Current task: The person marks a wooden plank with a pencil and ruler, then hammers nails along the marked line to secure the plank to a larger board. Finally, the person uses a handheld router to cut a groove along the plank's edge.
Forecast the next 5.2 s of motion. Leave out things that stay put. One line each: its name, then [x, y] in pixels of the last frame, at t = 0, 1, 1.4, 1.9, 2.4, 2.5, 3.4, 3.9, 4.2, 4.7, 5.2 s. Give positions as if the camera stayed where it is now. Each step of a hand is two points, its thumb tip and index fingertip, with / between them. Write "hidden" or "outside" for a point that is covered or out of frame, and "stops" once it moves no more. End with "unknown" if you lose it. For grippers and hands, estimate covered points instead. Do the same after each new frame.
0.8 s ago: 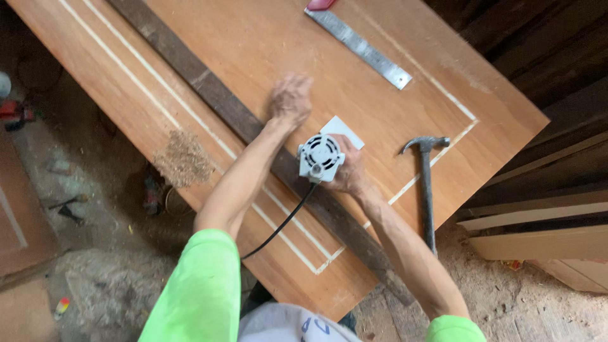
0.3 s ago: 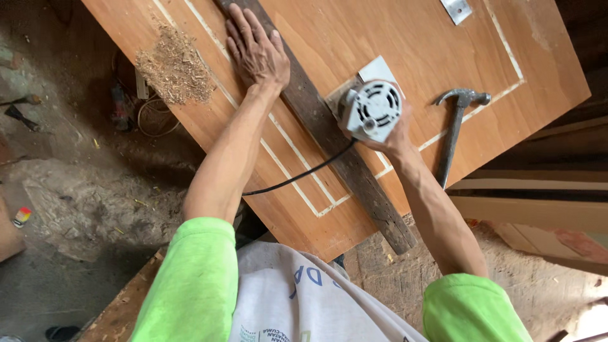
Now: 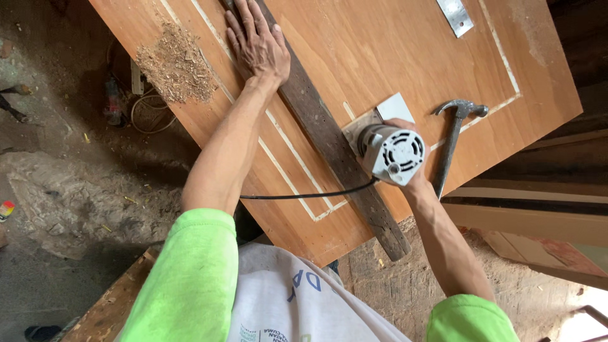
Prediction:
gray handheld router: [389, 151] [366, 104] [328, 35] [323, 30] [369, 118] [375, 134] [364, 108] [339, 73] [326, 29] [339, 37] [315, 67]
left hand: [274, 24]/outside [268, 9]/outside [267, 11]/outside [270, 18]/outside [272, 10]/outside [266, 6]/outside [269, 2]/outside outside [280, 3]/outside outside outside
right hand: [363, 164]/[386, 126] [338, 118]/[362, 80] [300, 59]/[321, 17] [297, 52]/[312, 16] [342, 126]/[364, 92] [345, 141]/[370, 108] [353, 110]/[366, 90] [309, 86]/[342, 52] [294, 46]/[312, 16] [297, 64]/[320, 28] [293, 68]/[318, 37]

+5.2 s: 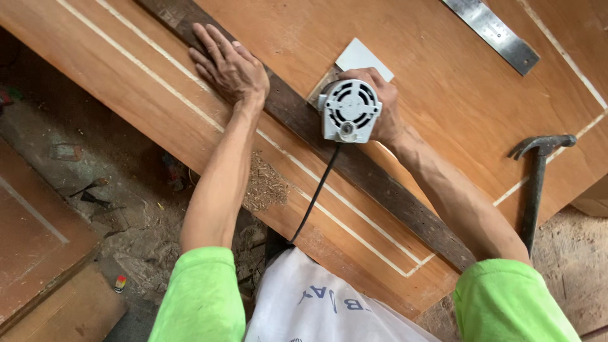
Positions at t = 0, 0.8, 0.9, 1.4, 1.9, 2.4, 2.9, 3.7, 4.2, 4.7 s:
gray handheld router: [349, 107] [349, 98] [363, 111] [404, 137] [390, 123] [360, 93] [335, 63] [311, 43] [287, 19] [273, 5]
left hand: [232, 40]/[206, 22] [241, 43]/[218, 25] [240, 43]/[217, 25] [241, 43]/[217, 27] [245, 35]/[220, 18] [249, 34]/[223, 15] [256, 34]/[228, 16] outside outside outside
right hand: [330, 118]/[340, 81] [331, 121]/[343, 73] [344, 126]/[355, 84] [380, 144]/[391, 106] [366, 130]/[380, 90] [344, 91]/[353, 62] [321, 66]/[327, 42] [291, 63]/[297, 16] [266, 43]/outside [252, 28]/outside

